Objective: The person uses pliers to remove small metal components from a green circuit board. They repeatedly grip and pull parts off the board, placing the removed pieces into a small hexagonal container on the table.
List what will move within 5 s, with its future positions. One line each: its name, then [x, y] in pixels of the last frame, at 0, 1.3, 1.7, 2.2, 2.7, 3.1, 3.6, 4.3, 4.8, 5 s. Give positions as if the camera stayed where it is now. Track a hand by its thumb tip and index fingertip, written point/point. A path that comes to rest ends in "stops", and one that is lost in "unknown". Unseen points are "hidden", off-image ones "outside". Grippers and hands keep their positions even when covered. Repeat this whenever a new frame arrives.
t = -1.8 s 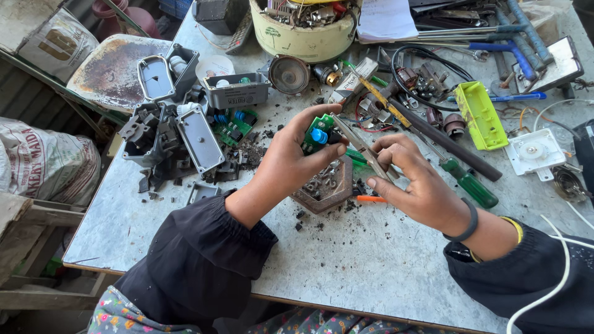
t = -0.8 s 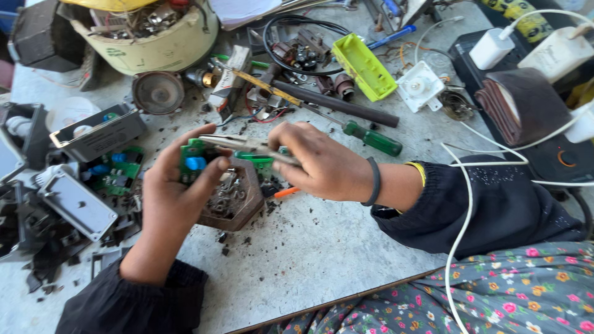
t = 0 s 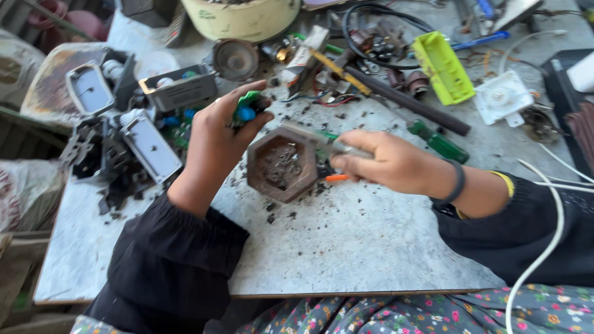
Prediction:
green circuit board with blue coil: [248, 107] [255, 110] [266, 117] [259, 119] [247, 111] [267, 122] [269, 123] [273, 124] [275, 125] [258, 116]
metal needle-nose pliers: [329, 144] [328, 128] [321, 135] [324, 156] [337, 132] [335, 132] [331, 133] [337, 123] [338, 136] [332, 154]
left hand: [272, 116]/[266, 79] [278, 115]/[275, 91] [289, 124]/[288, 104] [284, 124]/[282, 106] [277, 115]/[270, 87] [300, 133]/[287, 89] [301, 138]/[285, 91] [301, 136]/[294, 101] [299, 140]/[294, 103] [284, 128]/[283, 92]
right hand: [341, 163]/[340, 162] [355, 147]/[344, 142] [344, 150]/[337, 131] [334, 175]/[329, 176] [356, 151]/[325, 142] [347, 155]/[342, 150] [339, 156]/[349, 142] [340, 143]/[360, 130] [349, 149]/[351, 165] [351, 152]/[351, 173]

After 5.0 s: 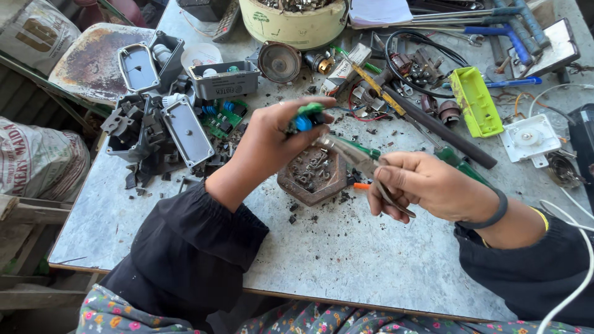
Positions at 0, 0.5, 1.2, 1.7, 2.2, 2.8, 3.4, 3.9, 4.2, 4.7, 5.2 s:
green circuit board with blue coil: [307, 118] [304, 123] [310, 134] [315, 132] [312, 133] [324, 136] [318, 131] [321, 154] [323, 156] [330, 156] [273, 105]
metal needle-nose pliers: [368, 166] [375, 140] [358, 167] [360, 162] [359, 164] [358, 165] [359, 166] [356, 183] [356, 191] [362, 189] [353, 182]
left hand: [329, 133]/[336, 100] [294, 98]/[324, 94] [304, 105]/[332, 112] [309, 107]/[337, 110] [306, 103]/[332, 109] [323, 120]/[342, 121] [330, 128]/[339, 118] [320, 129]/[344, 138] [332, 142]/[351, 150] [343, 162]/[332, 161] [272, 74]/[284, 83]
right hand: [389, 166]/[384, 187] [383, 157]/[374, 159] [371, 180]/[355, 184] [372, 172]/[366, 181] [371, 177]/[368, 182] [367, 178]/[370, 182] [367, 177]/[373, 193] [375, 180]/[377, 212] [374, 186]/[380, 217] [366, 203]/[382, 205] [362, 196]/[379, 190]

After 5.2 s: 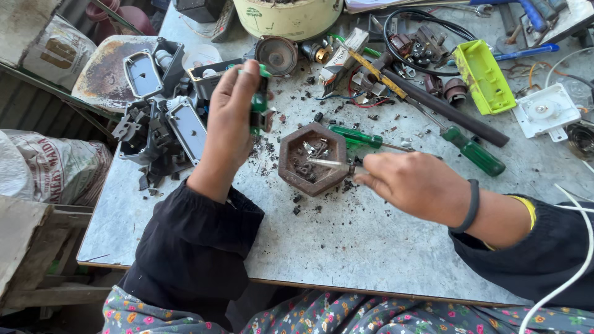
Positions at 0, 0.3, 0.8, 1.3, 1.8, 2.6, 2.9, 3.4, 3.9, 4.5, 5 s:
green circuit board with blue coil: [259, 97] [289, 114] [300, 118] [309, 114] [305, 117] [298, 114] [306, 117] [309, 121] [307, 120] [309, 137] [285, 112]
metal needle-nose pliers: [349, 168] [354, 152] [349, 154] [354, 151] [352, 146] [354, 148] [352, 149] [359, 147] [356, 148] stops
left hand: [254, 65]/[268, 73] [295, 94]/[301, 101] [314, 112]/[313, 115] [317, 117]/[306, 107] [314, 110]/[313, 109] [291, 95]/[308, 92] [301, 106]/[312, 102] [320, 119]/[313, 114] [307, 113]/[310, 105] [309, 108]/[323, 118] [272, 84]/[291, 96]
right hand: [358, 181]/[377, 173] [366, 163]/[364, 171] [360, 167]/[360, 171] [364, 160]/[367, 164] [362, 157]/[371, 177] [367, 153]/[351, 164] [363, 158]/[347, 166] [368, 159]/[372, 158] [363, 162]/[379, 164] [365, 170]/[379, 161] [365, 170]/[384, 161]

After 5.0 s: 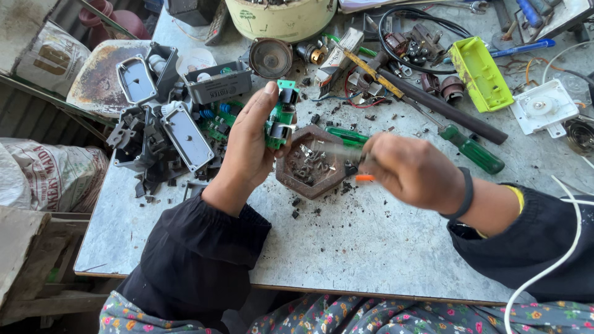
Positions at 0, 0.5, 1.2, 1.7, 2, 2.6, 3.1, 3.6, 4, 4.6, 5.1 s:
green circuit board with blue coil: [281, 115] [301, 119] [310, 120] [304, 116] [305, 118] [314, 119] [312, 131] [289, 126] [299, 123] stops
metal needle-nose pliers: [353, 153] [354, 147] [358, 145] [358, 143] [359, 143] [359, 146] [362, 147] [360, 146] [360, 148] [355, 152] [344, 148]
left hand: [267, 88]/[287, 99] [299, 109]/[305, 97] [310, 122]/[311, 100] [304, 119]/[307, 101] [311, 122]/[309, 100] [327, 134]/[323, 105] [322, 128]/[321, 129] [273, 100]/[298, 106] [294, 107]/[304, 105] [299, 110]/[302, 101] [305, 117]/[308, 100]
right hand: [364, 171]/[383, 161] [364, 158]/[365, 160] [366, 158]/[369, 160] [368, 157]/[375, 161] [368, 156]/[373, 156] [368, 156]/[363, 172] [361, 164]/[368, 155] [360, 162]/[377, 147] [371, 162]/[376, 147] [370, 155]/[363, 169] [373, 157]/[351, 163]

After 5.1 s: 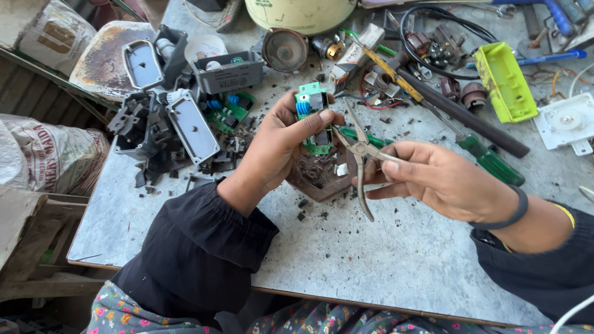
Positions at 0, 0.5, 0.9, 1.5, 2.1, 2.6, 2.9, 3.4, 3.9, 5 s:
green circuit board with blue coil: [315, 118] [301, 116] [310, 128] [327, 133] [328, 137] [327, 144] [327, 145] [324, 126] [351, 142] [325, 121]
metal needle-nose pliers: [362, 149] [355, 179] [364, 190] [364, 194] [362, 195] [361, 199] [363, 202] [362, 193] [362, 197] [362, 184]
left hand: [325, 114]/[328, 97] [296, 96]/[313, 81] [321, 121]/[337, 108] [341, 135]/[350, 126] [344, 133]/[353, 134] [346, 142]/[357, 138] [348, 145]/[357, 140] [345, 135]/[344, 128] [364, 151]/[368, 143] [331, 112]/[341, 113]
right hand: [392, 161]/[367, 166] [388, 189]/[354, 184] [396, 196]/[370, 198] [401, 199]/[367, 199] [393, 203]/[366, 209] [395, 202]/[379, 221] [394, 200]/[394, 227] [394, 192]/[388, 221] [394, 192]/[361, 203] [395, 187]/[360, 196]

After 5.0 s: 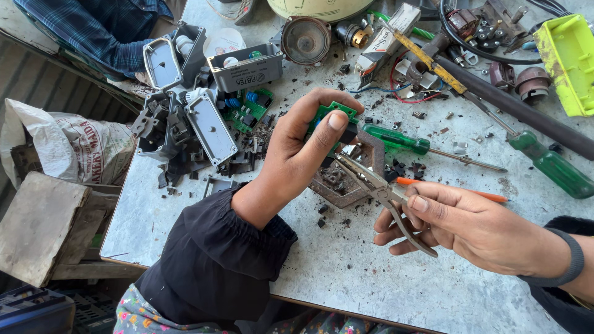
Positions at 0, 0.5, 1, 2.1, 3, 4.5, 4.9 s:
green circuit board with blue coil: [336, 126] [339, 130] [331, 134] [337, 133] [333, 125] [346, 145] [348, 160]
metal needle-nose pliers: [381, 191] [385, 189] [382, 190] [382, 193] [383, 187] [380, 195] [380, 210]
left hand: [341, 118]/[354, 116] [349, 125]/[368, 112] [331, 110]/[357, 100] [346, 125]/[369, 112] [341, 119]/[362, 98] [364, 148]/[386, 136] [369, 178]/[378, 168]
right hand: [419, 196]/[380, 203] [416, 197]/[382, 200] [413, 201]/[387, 205] [414, 195]/[385, 202] [416, 195]/[383, 201] [401, 205]/[391, 213] [399, 217]/[403, 239]

